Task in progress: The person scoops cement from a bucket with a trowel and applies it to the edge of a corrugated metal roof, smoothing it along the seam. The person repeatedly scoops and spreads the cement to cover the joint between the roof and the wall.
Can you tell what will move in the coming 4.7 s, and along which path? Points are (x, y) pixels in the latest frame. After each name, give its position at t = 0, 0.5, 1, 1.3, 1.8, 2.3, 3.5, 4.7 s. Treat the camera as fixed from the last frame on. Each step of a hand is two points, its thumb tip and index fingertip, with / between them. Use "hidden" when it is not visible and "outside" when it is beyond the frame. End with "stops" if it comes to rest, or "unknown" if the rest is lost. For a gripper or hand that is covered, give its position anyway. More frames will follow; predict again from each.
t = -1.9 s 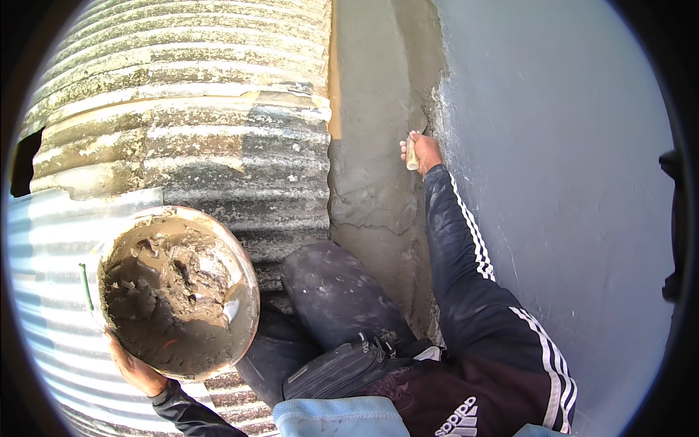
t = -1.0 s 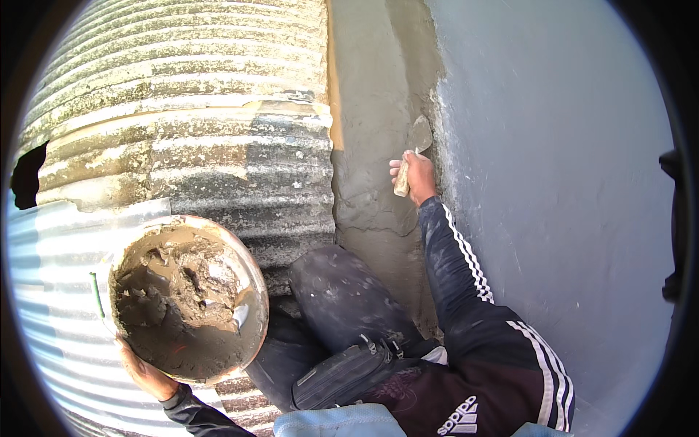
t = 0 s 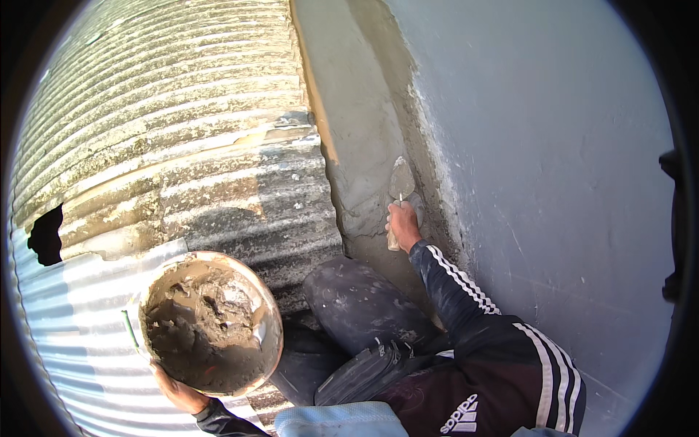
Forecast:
metal trowel with wooden handle: (400, 194) (415, 151) (222, 305) (196, 283) (189, 319) (358, 150) (403, 124) (420, 148)
left hand: (156, 367)/(155, 355) (157, 365)/(159, 350) (165, 357)/(162, 345) (159, 355)/(165, 342) (163, 357)/(164, 344) (156, 364)/(157, 350) stops
right hand: (388, 204)/(392, 205) (402, 155)/(405, 156) (277, 319)/(266, 300) (226, 295)/(229, 283) (226, 305)/(210, 300) (360, 195)/(371, 181) (393, 132)/(395, 134) (411, 153)/(410, 156)

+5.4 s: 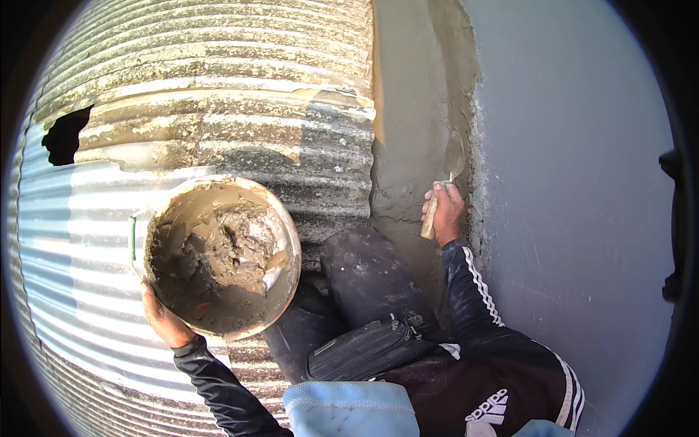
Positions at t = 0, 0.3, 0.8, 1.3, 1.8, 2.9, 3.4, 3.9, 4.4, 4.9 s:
metal trowel with wooden handle: (449, 177) (288, 197) (241, 226) (227, 220) (445, 145) (467, 135) (471, 123) (458, 114) (466, 138) (454, 136)
left hand: (150, 287)/(153, 270) (156, 290)/(157, 272) (172, 302)/(170, 284) (171, 305)/(169, 285) (175, 313)/(163, 301) (176, 312)/(160, 304) (176, 315)/(163, 307) (176, 314)/(161, 304) (177, 311)/(164, 304) (168, 311)/(170, 303)
right hand: (437, 186)/(433, 187) (345, 233)/(338, 212) (273, 249)/(286, 233) (279, 241)/(266, 222) (429, 161)/(438, 160) (453, 137)/(454, 142) (452, 126)/(453, 131) (443, 117)/(443, 121) (448, 138)/(448, 140) (439, 140)/(438, 144)

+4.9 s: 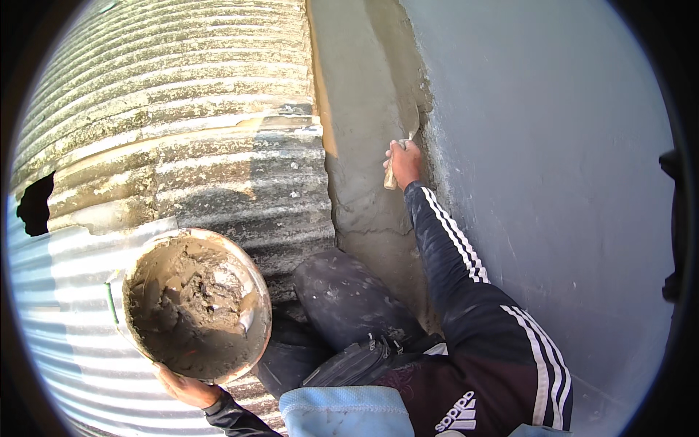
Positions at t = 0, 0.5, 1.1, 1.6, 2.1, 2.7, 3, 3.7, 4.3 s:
metal trowel with wooden handle: (407, 135) (421, 144) (431, 167) (210, 284) (187, 261) (196, 263) (259, 237) (424, 167) (414, 188)
left hand: (162, 365)/(162, 356) (163, 365)/(158, 357) (157, 360)/(157, 349) (175, 366)/(165, 347) (193, 370)/(176, 354) (192, 369)/(176, 353) (189, 374)/(180, 355) (198, 371)/(178, 366) (196, 371)/(177, 368)
right hand: (392, 143)/(392, 147) (405, 151)/(406, 156) (416, 176)/(415, 180) (258, 301)/(254, 280) (224, 268)/(229, 260) (235, 275)/(233, 267) (286, 265)/(291, 250) (410, 171)/(412, 176) (400, 196)/(401, 200)

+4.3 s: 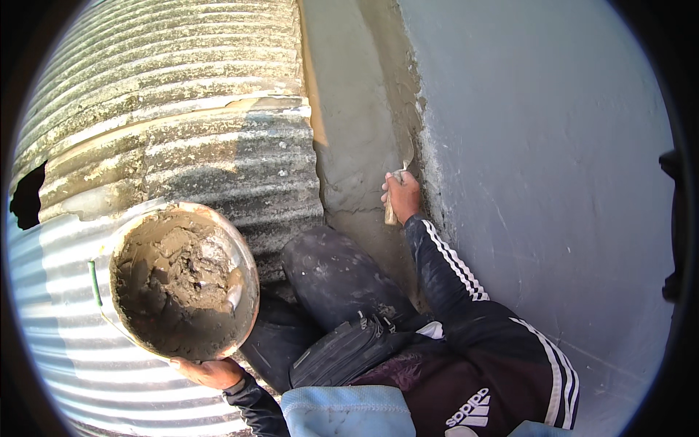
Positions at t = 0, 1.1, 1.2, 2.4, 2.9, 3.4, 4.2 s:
metal trowel with wooden handle: (403, 167) (410, 165) (410, 169) (160, 269) (172, 290) (381, 168) (404, 147)
left hand: (185, 356)/(166, 354) (190, 357)/(167, 355) (190, 357)/(167, 355) (176, 351)/(162, 333) (182, 353)/(167, 337) (192, 351)/(169, 351) (199, 346)/(171, 357)
right hand: (388, 175)/(389, 179) (398, 161)/(396, 167) (397, 168)/(396, 173) (185, 253)/(182, 249) (212, 283)/(194, 267) (371, 198)/(383, 190) (389, 153)/(389, 158)

